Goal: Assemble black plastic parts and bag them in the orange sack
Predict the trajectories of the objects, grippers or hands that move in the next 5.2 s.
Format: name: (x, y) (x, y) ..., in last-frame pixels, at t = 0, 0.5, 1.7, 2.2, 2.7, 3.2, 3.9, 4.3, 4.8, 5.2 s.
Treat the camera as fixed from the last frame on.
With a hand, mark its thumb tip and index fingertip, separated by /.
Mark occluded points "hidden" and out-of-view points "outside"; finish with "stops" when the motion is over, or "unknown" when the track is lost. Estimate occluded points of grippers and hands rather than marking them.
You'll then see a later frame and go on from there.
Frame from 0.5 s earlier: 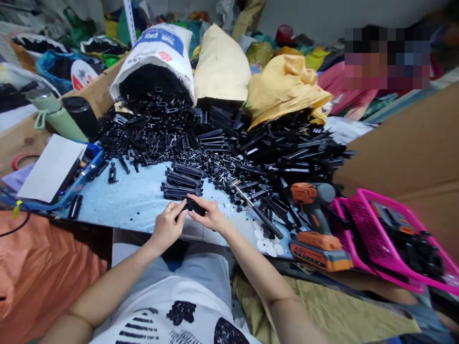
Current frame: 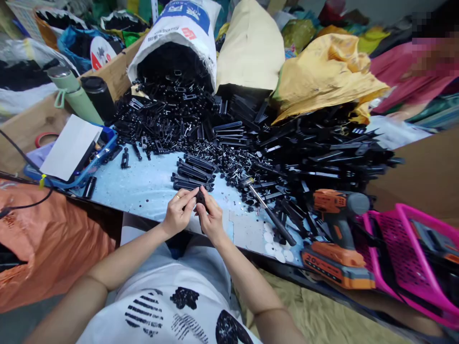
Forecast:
black plastic channel piece: (202, 199) (199, 216) (197, 214) (193, 210) (192, 209) (207, 208) (207, 208) (206, 209) (214, 212) (215, 213)
short black plastic link: (195, 199) hidden hidden hidden hidden (195, 216) (195, 216) (195, 218) hidden hidden
long black plastic strip: hidden hidden (215, 233) (219, 226) (221, 219) (230, 225) (230, 225) (230, 225) (230, 225) (226, 222)
left hand: (193, 200)/(200, 189) (190, 218)/(197, 205) (204, 218)/(210, 213) (214, 233)/(211, 212) (215, 228)/(211, 211) (221, 160)/(220, 158) (187, 194)/(191, 192) (185, 198)/(189, 201) (210, 219)/(212, 204) (220, 225)/(217, 210)
right hand: (198, 205)/(199, 186) (264, 169)/(266, 163) (224, 238)/(223, 233) (224, 232)/(228, 228) (226, 224)/(229, 219) (238, 211)/(236, 205) (229, 195)/(233, 196) (227, 210)/(230, 213) (226, 215)/(224, 212) (224, 222)/(222, 211)

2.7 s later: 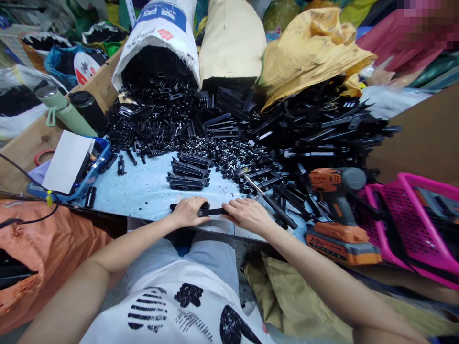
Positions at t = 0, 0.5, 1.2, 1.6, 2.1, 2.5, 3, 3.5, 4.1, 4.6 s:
black plastic channel piece: (189, 206) (204, 203) (204, 203) (203, 204) (211, 207) (213, 208) (215, 209) (216, 207) (214, 301) (205, 232)
long black plastic strip: (217, 212) (227, 217) (227, 217) (227, 217) (227, 217) (222, 214) (225, 214) (227, 213) hidden hidden
left hand: (213, 221)/(208, 206) (213, 155)/(213, 153) (182, 192)/(186, 189) (181, 196)/(186, 199) (208, 214)/(208, 199) (219, 218)/(215, 204) (219, 219)/(214, 205) (218, 219)/(215, 204) (186, 277)/(202, 274) (203, 254)/(207, 216)
right hand: (223, 216)/(226, 211) (234, 202)/(232, 197) (223, 188)/(227, 188) (222, 202)/(226, 206) (223, 208)/(220, 206) (222, 215)/(219, 204) (225, 218)/(221, 206) (225, 217)/(227, 206) (235, 281)/(216, 271) (203, 192)/(195, 182)

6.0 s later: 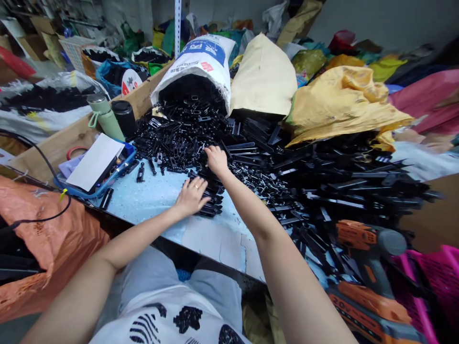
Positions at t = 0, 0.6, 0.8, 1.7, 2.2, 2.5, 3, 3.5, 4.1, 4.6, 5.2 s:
black plastic channel piece: hidden (223, 149) (226, 159) (221, 231) (174, 272) (227, 233) (223, 226) (211, 229) (211, 234) (196, 228) (195, 229)
short black plastic link: hidden hidden (184, 146) (208, 221) (198, 199) (216, 225) (217, 228) (194, 224) (198, 251) hidden hidden
left hand: (208, 197)/(205, 182) (191, 152)/(189, 151) (187, 149)/(186, 146) (205, 228)/(209, 215) (203, 208)/(207, 194) (216, 226)/(222, 212) (217, 232)/(222, 215) (198, 225)/(196, 210) (203, 233)/(211, 230) (212, 237)/(216, 231) (216, 250)/(215, 231)
right hand: (210, 154)/(207, 150) (219, 155)/(222, 154) (230, 172)/(229, 167) (222, 225)/(219, 211) (193, 271)/(185, 249) (233, 226)/(229, 207) (224, 234)/(224, 210) (217, 221)/(217, 204) (291, 173)/(285, 173) (239, 243)/(240, 237) (225, 250)/(228, 246)

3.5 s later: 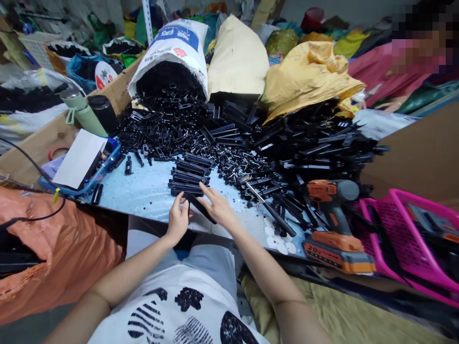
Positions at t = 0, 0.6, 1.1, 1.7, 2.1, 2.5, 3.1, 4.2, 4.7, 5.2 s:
black plastic channel piece: (201, 205) (202, 211) (188, 208) (188, 208) (191, 210) (203, 210) (203, 210) (208, 213) (198, 212) (198, 213)
short black plastic link: (184, 202) (191, 226) hidden hidden hidden (193, 219) (193, 219) hidden hidden hidden
long black plastic strip: hidden hidden (223, 214) (217, 218) (216, 221) (230, 224) (230, 224) (229, 223) (233, 227) (233, 227)
left hand: (187, 202)/(184, 189) (194, 210)/(201, 206) (203, 213)/(206, 208) (207, 222)/(205, 207) (215, 223)/(214, 208) (225, 172)/(226, 174) (184, 200)/(188, 201) (216, 226)/(215, 212) (198, 222)/(192, 224) unknown
right hand: (204, 196)/(203, 181) (268, 147)/(263, 148) (227, 214)/(227, 208) (214, 221)/(218, 218) (217, 222)/(222, 219) (231, 191)/(230, 187) (230, 195)/(228, 195) (221, 226)/(218, 212) (193, 218)/(186, 205) (188, 213)/(182, 204)

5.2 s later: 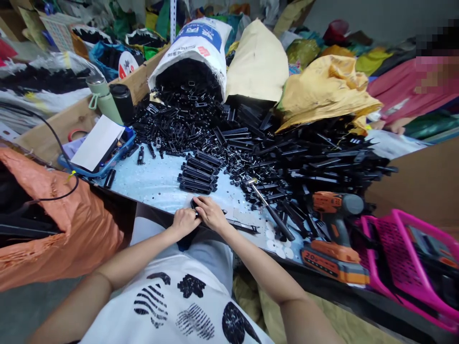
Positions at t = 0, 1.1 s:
right hand: (196, 207)/(191, 198) (207, 221)/(212, 204)

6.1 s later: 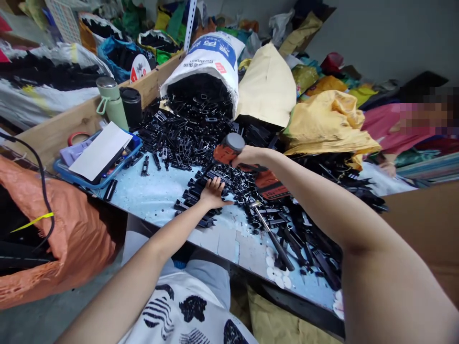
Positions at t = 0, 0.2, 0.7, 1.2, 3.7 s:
orange and grey cordless drill: (250, 166) (244, 161) (239, 162) (234, 172) hidden
left hand: (233, 202)/(223, 184) (233, 202)/(223, 183) (232, 202)/(223, 184) (231, 209)/(218, 190) (216, 189)/(218, 179)
right hand: (232, 168)/(233, 165) (227, 164)/(229, 163) (225, 169)/(225, 167) (221, 179)/(220, 176) unknown

